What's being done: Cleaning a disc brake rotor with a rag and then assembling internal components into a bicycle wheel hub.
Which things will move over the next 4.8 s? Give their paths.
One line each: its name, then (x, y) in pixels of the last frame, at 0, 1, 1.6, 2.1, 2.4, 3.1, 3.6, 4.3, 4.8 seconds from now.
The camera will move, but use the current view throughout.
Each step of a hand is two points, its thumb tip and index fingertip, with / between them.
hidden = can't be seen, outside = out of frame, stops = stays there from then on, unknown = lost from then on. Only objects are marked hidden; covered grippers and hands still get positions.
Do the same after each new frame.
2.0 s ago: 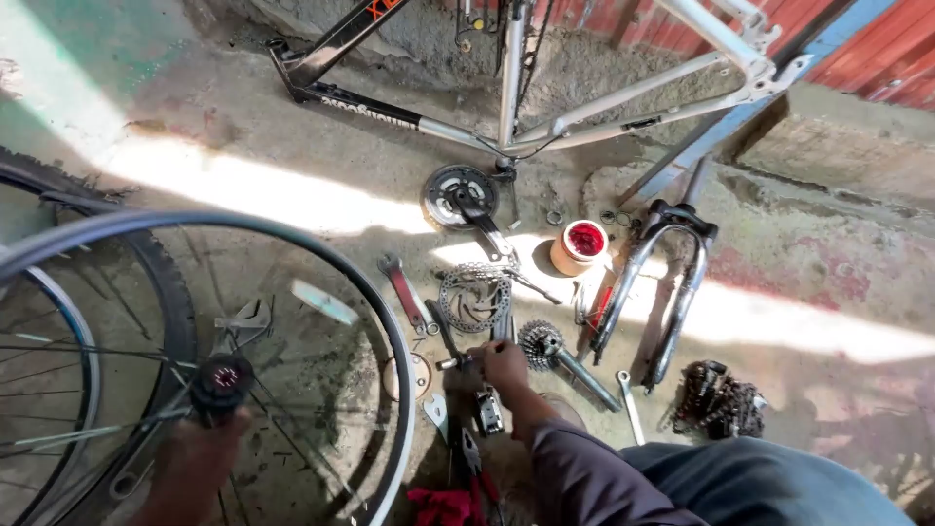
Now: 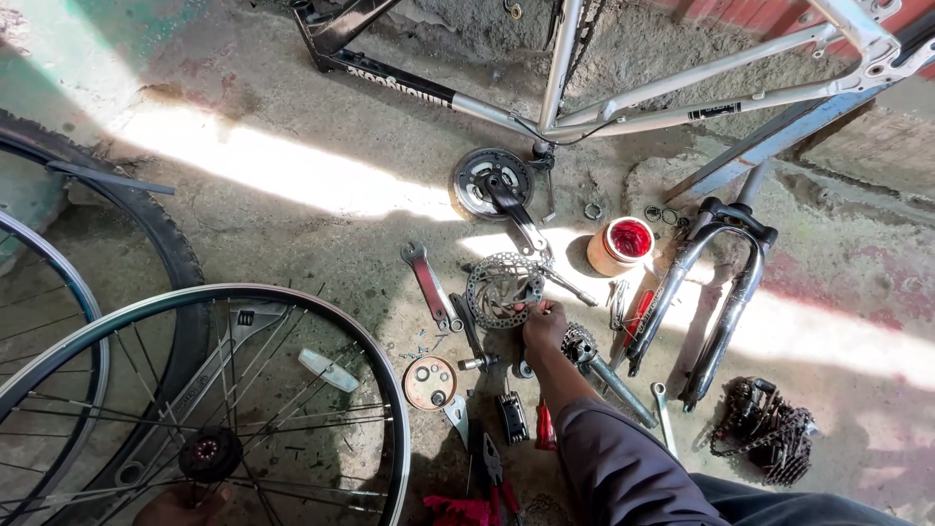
perforated steel disc brake rotor: (504, 291) (427, 376) (307, 457) outside outside outside (174, 522) (128, 432) (28, 431)
pink rag: (460, 511) (460, 511) (460, 511) outside outside (404, 462) (229, 331) (154, 421) (67, 513)
right hand: (534, 303)/(535, 307) (498, 338)/(487, 333) (366, 357)/(366, 326) outside outside (335, 404)/(307, 302) (88, 498)/(90, 391) outside outside

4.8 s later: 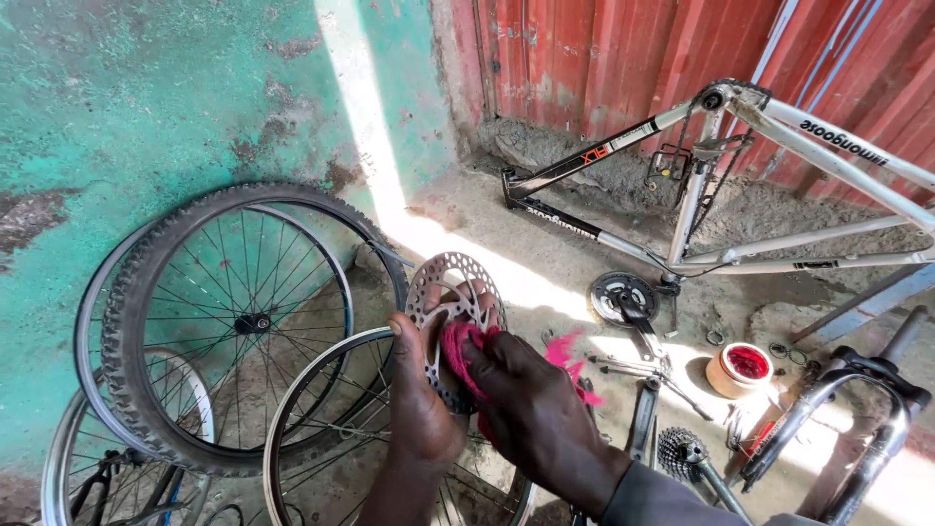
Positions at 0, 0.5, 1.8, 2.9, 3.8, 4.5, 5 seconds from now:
perforated steel disc brake rotor: (456, 324) (463, 332) (385, 311) (354, 307) (479, 339) (484, 346) (497, 354)
pink rag: (467, 354) (480, 369) (448, 427) (502, 435) (499, 295) (500, 382) (511, 322)
left hand: (390, 327)/(454, 279) (390, 323)/(477, 288) (307, 307)/(359, 273) (273, 314)/(327, 269) (435, 325)/(482, 282) (438, 321)/(497, 291) (439, 327)/(476, 311)
right hand: (474, 378)/(448, 329) (485, 372)/(473, 330) (470, 449)/(431, 411) (529, 375)/(507, 380) (499, 330)/(497, 270) (516, 328)/(513, 285) (505, 306)/(491, 312)

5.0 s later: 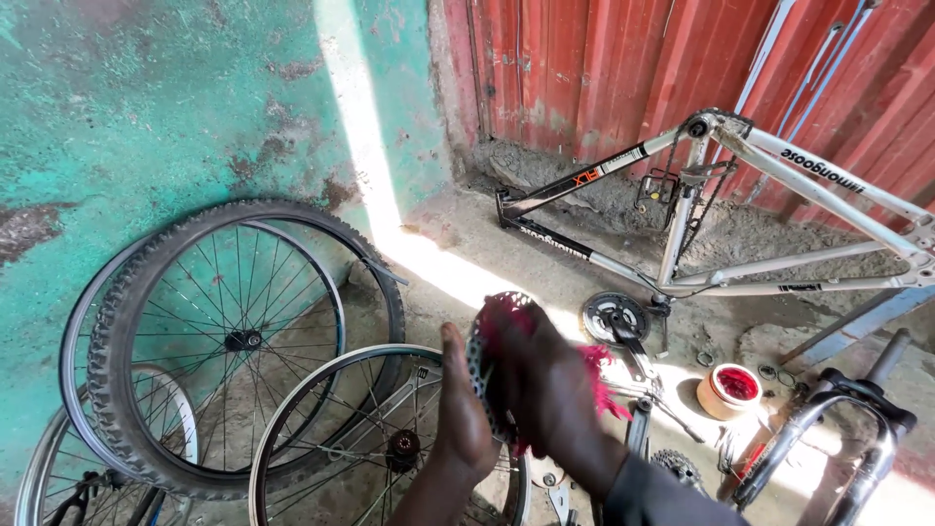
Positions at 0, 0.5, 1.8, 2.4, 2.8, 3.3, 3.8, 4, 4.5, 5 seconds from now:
perforated steel disc brake rotor: (494, 368) (482, 359) (470, 346) (441, 337) (450, 342) (433, 332) (448, 339) (459, 335) (487, 292) (475, 317)
pink rag: (511, 333) (492, 337) (525, 356) (521, 359) (493, 354) (492, 429) (498, 360) (471, 454) (530, 390) (558, 376)
left hand: (436, 340)/(473, 325) (404, 340)/(441, 317) (424, 333)/(469, 295) (388, 334)/(433, 295) (409, 344)/(452, 300) (382, 340)/(426, 303) (408, 346)/(451, 294) (421, 345)/(450, 310) (410, 299)/(435, 315) (416, 310)/(448, 281)
right hand: (503, 320)/(489, 326) (486, 331)/(480, 355) (521, 323)/(516, 290) (518, 309)/(521, 335) (492, 352)/(477, 334) (487, 371)/(479, 316) (502, 380)/(483, 340) (481, 392)/(480, 342) (529, 314)/(523, 311) (557, 302)/(542, 299)

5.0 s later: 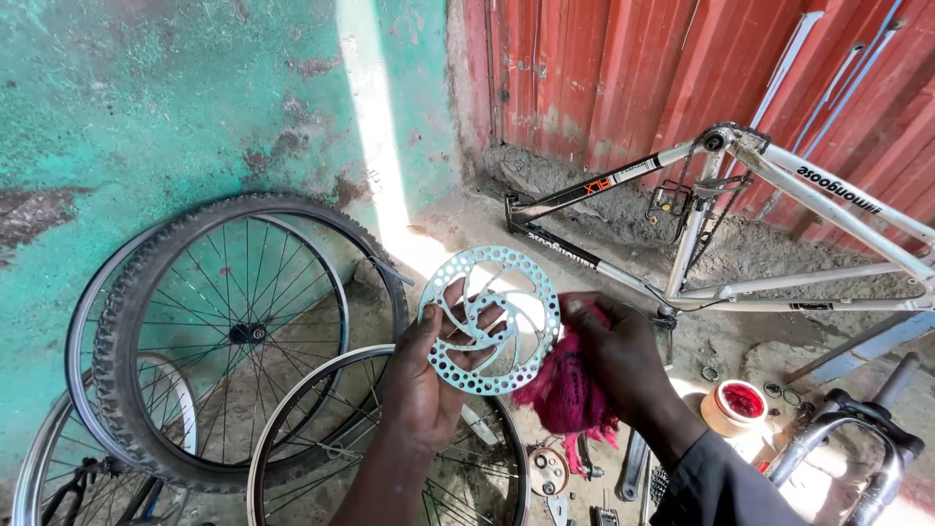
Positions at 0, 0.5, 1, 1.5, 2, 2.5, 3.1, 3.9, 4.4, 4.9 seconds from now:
perforated steel disc brake rotor: (489, 320) (513, 343) (507, 348) (519, 336) (540, 331) (527, 455) (441, 394) (440, 378) (442, 402) (441, 409)
pink rag: (570, 383) (562, 303) (540, 309) (509, 361) (517, 350) (526, 353) (410, 334) (401, 328) (417, 314) (423, 324)
crank puller tool with black handle: hidden hidden hidden hidden hidden hidden (581, 436) (563, 434) (569, 412) (541, 435)
left hand: (432, 310)/(463, 283) (473, 329)/(501, 301) (464, 331)/(493, 305) (472, 330)/(510, 320) (465, 351)/(537, 359) (529, 402)/(547, 381) (415, 328)/(405, 311) (428, 339)/(419, 323) (447, 325)/(444, 332) (443, 324)/(436, 335)
right hand: (572, 308)/(556, 305) (541, 314)/(541, 287) (526, 333)/(518, 305) (501, 376)/(501, 353) (505, 372)/(513, 362) (575, 326)/(529, 293) (649, 358)/(644, 355) (565, 471)/(556, 448) (564, 417)/(577, 411) (563, 437)/(547, 413)

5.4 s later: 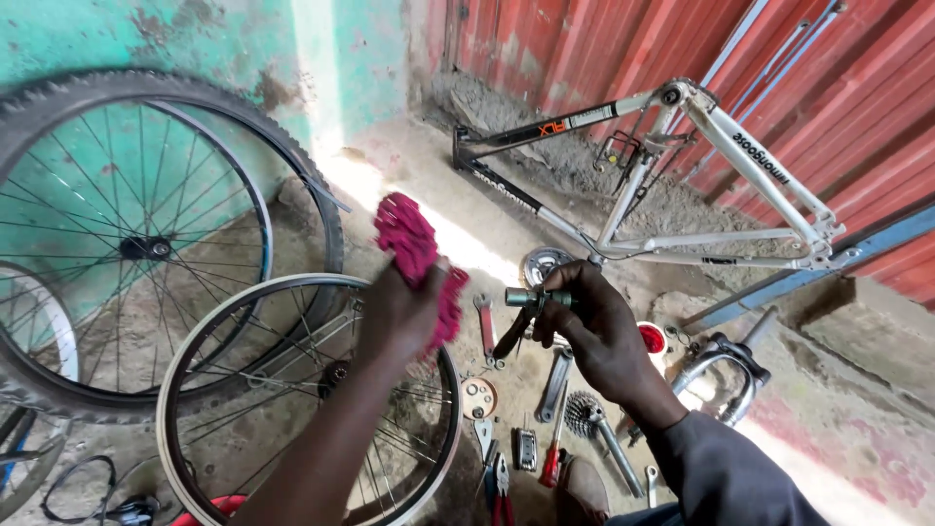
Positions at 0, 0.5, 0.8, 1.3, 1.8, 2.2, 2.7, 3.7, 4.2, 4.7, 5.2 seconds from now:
perforated steel disc brake rotor: (408, 337) (406, 339) (405, 340) (369, 325) (364, 322) (362, 320) (367, 321) (371, 327) stops
pink rag: (416, 260) (480, 316) (400, 269) (339, 255) (338, 246) (341, 239) (350, 244) (349, 249) (354, 254) (355, 248) (352, 238)
crank puller tool with black handle: (526, 307) (537, 288) (533, 308) (567, 293) (562, 281) (573, 267) (565, 264) (574, 246) (566, 266) (566, 264) (556, 265)
left hand: (447, 266)/(438, 288) (486, 296)/(481, 324) (409, 249)/(406, 273) (358, 237)/(357, 265) (343, 229)/(346, 251) (356, 227)/(358, 252) (365, 227)/(362, 252) (365, 237)/(366, 271) (370, 248)/(369, 274) (370, 241)/(370, 272) (369, 235)/(366, 268)
right hand: (549, 307)/(547, 290) (549, 296)/(556, 275) (552, 305)/(549, 287) (570, 284)/(585, 278) (574, 263)/(588, 259) (596, 262)/(597, 262) (581, 255)/(594, 252) (579, 261)/(592, 258) (569, 280)/(582, 269) (569, 278)/(585, 274) (563, 293)/(571, 282)

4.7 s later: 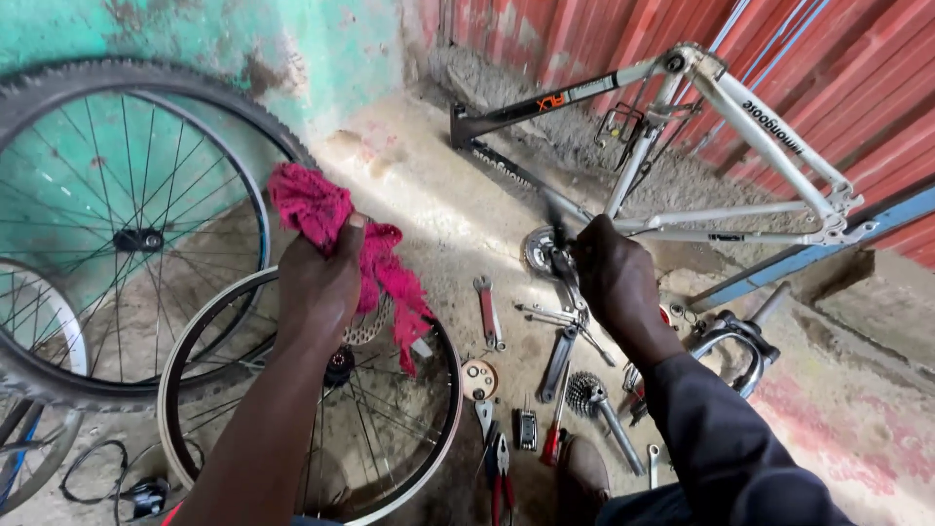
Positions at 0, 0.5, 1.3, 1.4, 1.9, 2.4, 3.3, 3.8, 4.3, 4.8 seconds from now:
perforated steel disc brake rotor: (365, 314) (365, 309) (360, 320) (358, 318) (361, 309) (364, 314) (369, 323) (372, 329) (421, 357) (421, 298)
pink rag: (339, 231) (335, 220) (334, 231) (335, 233) (334, 220) (338, 227) (347, 227) (351, 221) (413, 270) (549, 216)
crank puller tool with black handle: (562, 241) (554, 241) (553, 270) (555, 264) (542, 294) (511, 368) (491, 381) hidden hidden hidden
left hand: (353, 223)/(357, 256) (352, 217)/(352, 251) (352, 222)/(354, 249) (349, 223)/(352, 251) (353, 221)/(356, 253) (358, 217)/(358, 243) (368, 222)/(365, 259) (377, 216)/(373, 252) (448, 234)/(431, 264) (368, 226)/(419, 248)
right hand: (567, 255)/(584, 250) (562, 270)/(570, 259) (561, 274)/(570, 264) (564, 272)/(574, 260) (548, 284)/(552, 279) (514, 336)/(510, 342) (491, 380)/(498, 384) (479, 416)/(495, 428) (413, 321)/(418, 246) (526, 231)/(565, 182)

